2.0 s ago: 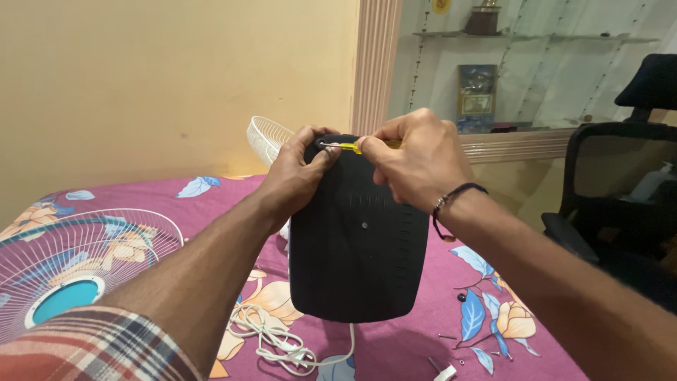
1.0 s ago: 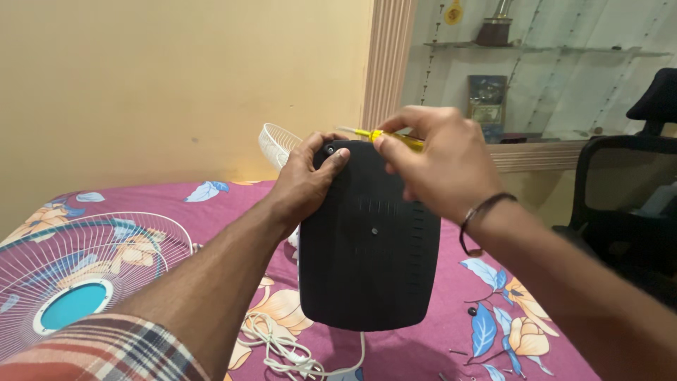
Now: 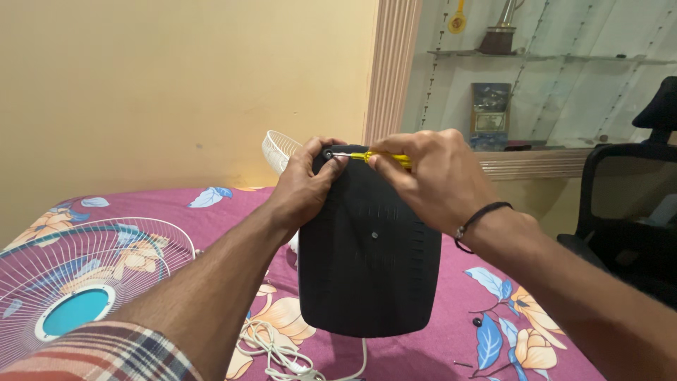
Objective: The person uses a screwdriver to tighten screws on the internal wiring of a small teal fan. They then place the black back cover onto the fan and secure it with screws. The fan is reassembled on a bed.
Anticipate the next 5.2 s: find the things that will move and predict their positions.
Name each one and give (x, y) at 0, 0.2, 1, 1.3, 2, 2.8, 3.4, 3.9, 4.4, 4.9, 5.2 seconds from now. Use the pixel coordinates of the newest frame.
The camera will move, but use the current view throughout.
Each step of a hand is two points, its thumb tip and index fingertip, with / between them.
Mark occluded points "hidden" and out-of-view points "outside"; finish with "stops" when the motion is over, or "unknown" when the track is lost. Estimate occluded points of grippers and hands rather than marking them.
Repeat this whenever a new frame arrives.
yellow screwdriver: (374, 158) (374, 155) (372, 165) (367, 157) (363, 141) (367, 149) (371, 158) (368, 141) (362, 138) (365, 159) (375, 168)
left hand: (348, 157)/(350, 152) (347, 156)/(351, 153) (342, 151)/(345, 146) (341, 150)/(344, 146) (346, 150)/(346, 143) (342, 150)/(340, 145) (341, 148)/(340, 143) (341, 148)/(341, 142) (347, 148)/(342, 139) (342, 150)/(338, 141) (345, 154)/(343, 147)
right hand: (378, 158)/(374, 148) (371, 151)/(372, 148) (371, 172)/(371, 154) (366, 163)/(366, 147) (360, 140)/(368, 130) (369, 146)/(373, 150) (374, 164)/(364, 145) (376, 144)/(361, 133) (366, 131)/(366, 128) (374, 152)/(369, 167) (385, 156)/(391, 166)

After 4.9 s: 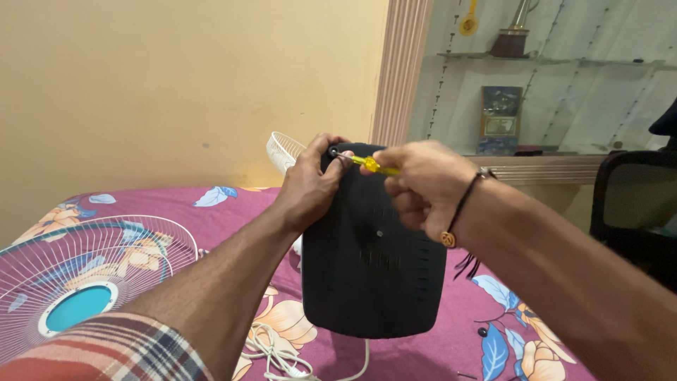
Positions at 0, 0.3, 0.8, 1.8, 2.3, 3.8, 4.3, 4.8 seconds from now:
yellow screwdriver: (374, 165) (384, 174) (387, 154) (379, 156) (403, 164) (368, 153) (382, 171) (405, 166)
small silver screw: (333, 151) (338, 155) (346, 158) (339, 159) (348, 158) (345, 151) (347, 154) (351, 158)
left hand: (351, 154)/(348, 145) (355, 159)/(352, 151) (362, 163)/(361, 154) (357, 162)/(352, 151) (360, 163)/(354, 152) (359, 155)/(355, 143) (358, 158)/(354, 147) (367, 161)/(360, 152)
right hand: (384, 158)/(378, 173) (395, 163)/(401, 173) (382, 157)/(374, 147) (384, 145)/(385, 161) (402, 174)/(399, 160) (375, 148)/(374, 156) (388, 168)/(370, 171) (402, 176)/(396, 154)

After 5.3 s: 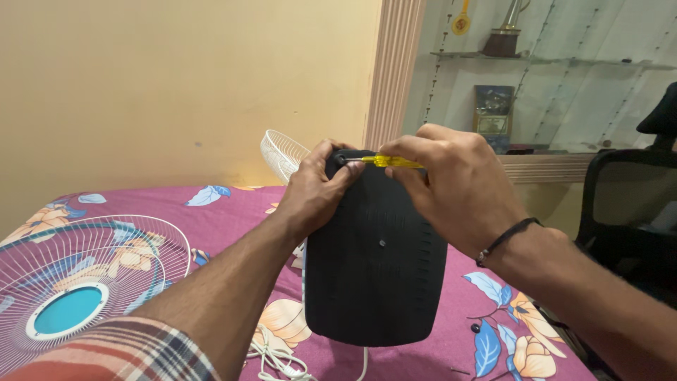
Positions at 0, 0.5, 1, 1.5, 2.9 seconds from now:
right hand: (392, 165)/(383, 150) (386, 171)/(377, 152) (382, 173)/(376, 154) (386, 173)/(380, 154) (391, 150)/(396, 158)

